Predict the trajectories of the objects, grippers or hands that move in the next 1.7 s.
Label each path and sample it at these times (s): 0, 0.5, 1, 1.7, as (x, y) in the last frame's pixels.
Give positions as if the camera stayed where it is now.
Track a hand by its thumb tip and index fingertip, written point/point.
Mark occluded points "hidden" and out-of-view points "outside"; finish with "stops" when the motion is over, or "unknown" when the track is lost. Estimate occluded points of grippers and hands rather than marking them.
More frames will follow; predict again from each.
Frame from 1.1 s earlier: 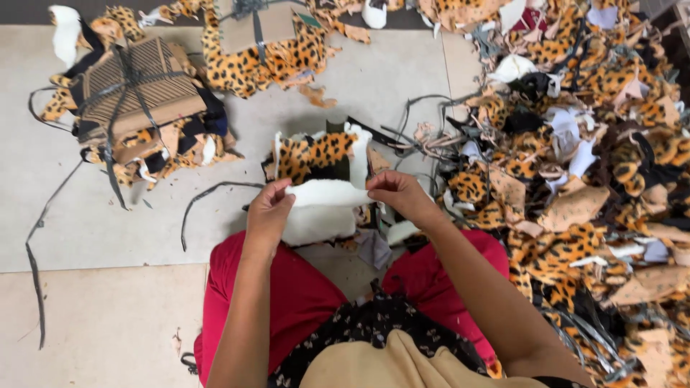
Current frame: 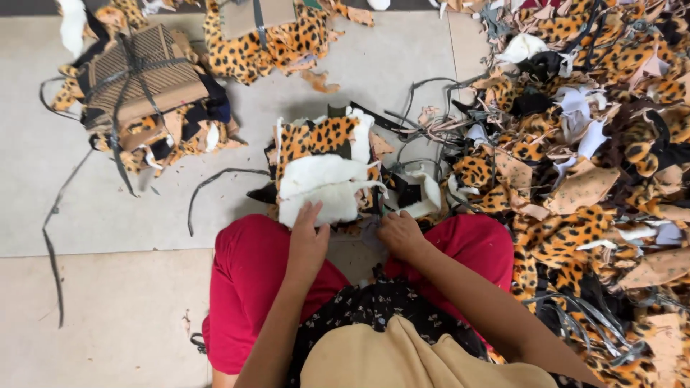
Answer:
pale lavender fabric scrap: hidden hidden (391, 249) (334, 190)
left hand: (327, 225)/(320, 201) (314, 241)/(311, 219) (383, 247)/(385, 227) (302, 190)/(305, 178)
right hand: (384, 233)/(386, 236) (385, 239)/(388, 239) (393, 230)/(391, 230) (349, 181)/(346, 164)

